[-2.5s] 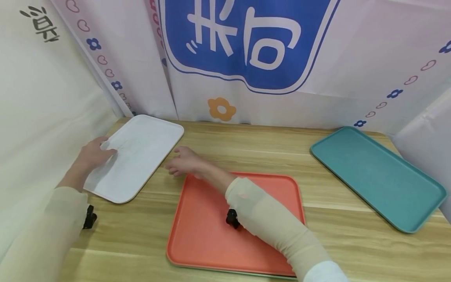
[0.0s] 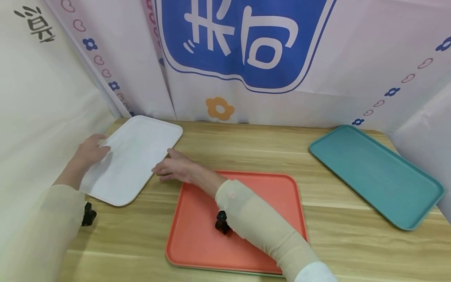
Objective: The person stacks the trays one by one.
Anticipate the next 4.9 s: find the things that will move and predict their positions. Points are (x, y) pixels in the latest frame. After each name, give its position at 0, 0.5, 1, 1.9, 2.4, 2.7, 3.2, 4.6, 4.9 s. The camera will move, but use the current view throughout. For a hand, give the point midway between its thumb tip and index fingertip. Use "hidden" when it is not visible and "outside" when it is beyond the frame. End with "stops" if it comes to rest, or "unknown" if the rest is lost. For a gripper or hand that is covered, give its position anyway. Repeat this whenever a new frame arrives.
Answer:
white plastic tray: (131, 160) (130, 161) (127, 163) (125, 166) (126, 167) (129, 165) (130, 164) (156, 163) (163, 164)
left hand: (99, 141) (93, 142) (87, 147) (85, 150) (87, 151) (90, 149) (91, 144) (120, 137) (127, 136)
right hand: (156, 159) (156, 160) (157, 160) (159, 159) (159, 162) (162, 163) (163, 163) (192, 156) (200, 155)

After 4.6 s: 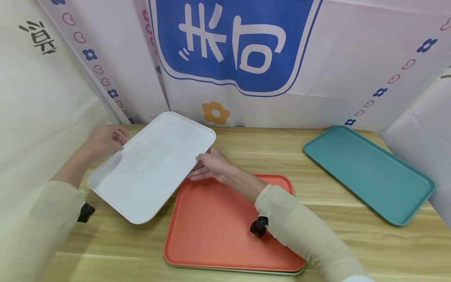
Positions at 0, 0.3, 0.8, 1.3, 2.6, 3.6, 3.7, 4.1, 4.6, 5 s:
white plastic tray: (153, 165) (160, 166) (167, 164) (177, 159) (189, 149) (191, 160) (192, 161) (195, 165) (201, 162) (207, 160)
left hand: (119, 142) (126, 140) (133, 138) (135, 143) (136, 157) (133, 158) (133, 158) (135, 157) (141, 154) (148, 150)
right hand: (189, 158) (196, 157) (203, 156) (211, 153) (221, 150) (234, 138) (234, 138) (235, 138) (242, 139) (249, 142)

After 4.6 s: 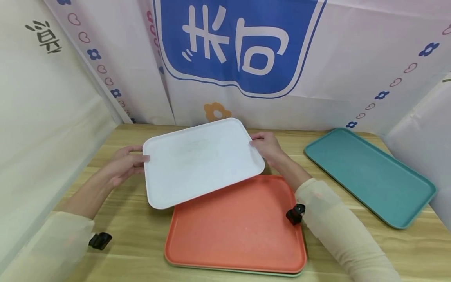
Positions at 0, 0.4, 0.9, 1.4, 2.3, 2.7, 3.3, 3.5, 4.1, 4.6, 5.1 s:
white plastic tray: (202, 162) (209, 161) (212, 158) (220, 160) (229, 167) (231, 169) (232, 172) (232, 173) (234, 177) (234, 181) (235, 184)
left hand: (144, 153) (151, 150) (154, 147) (161, 145) (174, 151) (175, 151) (177, 153) (177, 154) (179, 157) (180, 159) (181, 160)
right hand: (244, 140) (250, 143) (255, 138) (261, 141) (273, 156) (276, 158) (279, 161) (279, 162) (281, 165) stops

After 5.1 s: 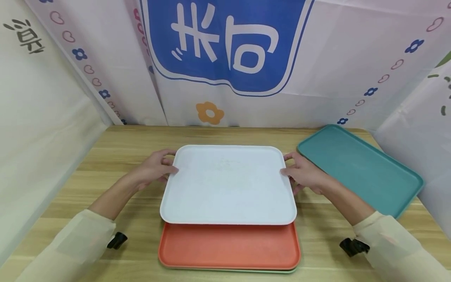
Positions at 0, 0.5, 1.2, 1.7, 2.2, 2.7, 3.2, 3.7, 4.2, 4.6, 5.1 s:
white plastic tray: (228, 184) (228, 188) (227, 193) (230, 198) (232, 200) (231, 201) (230, 202) (231, 204) (231, 205) (230, 210) (230, 212)
left hand: (173, 161) (174, 162) (173, 164) (174, 170) (176, 174) (174, 174) (173, 175) (174, 175) (173, 176) (173, 180) (173, 181)
right hand: (274, 164) (274, 169) (274, 173) (277, 176) (278, 181) (279, 182) (278, 184) (279, 187) (279, 188) (279, 192) (280, 193)

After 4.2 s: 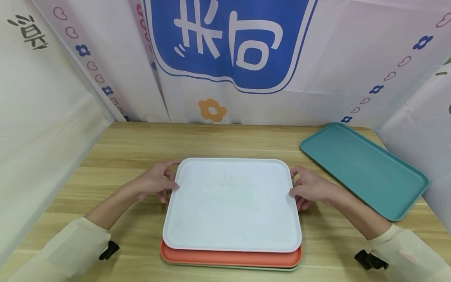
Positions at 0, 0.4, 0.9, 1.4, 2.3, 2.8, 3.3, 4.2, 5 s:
white plastic tray: (233, 203) (232, 208) (232, 210) (232, 213) (232, 213) (232, 213) (232, 215) stops
left hand: (175, 173) (175, 177) (175, 178) (176, 181) (177, 181) (178, 178) (177, 182) (182, 169) (207, 167)
right hand: (281, 187) (281, 190) (282, 192) (283, 194) (282, 194) (282, 192) (282, 192) (286, 188) (319, 167)

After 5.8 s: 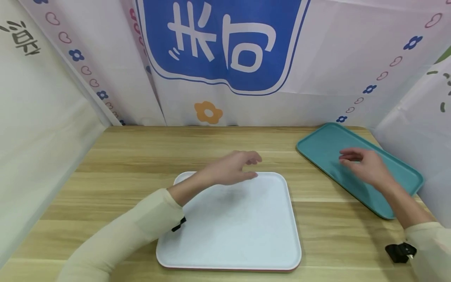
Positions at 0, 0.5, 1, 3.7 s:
left hand: (253, 169) (283, 178) (295, 182) (319, 155)
right hand: (333, 156) (346, 149) (351, 144) unknown

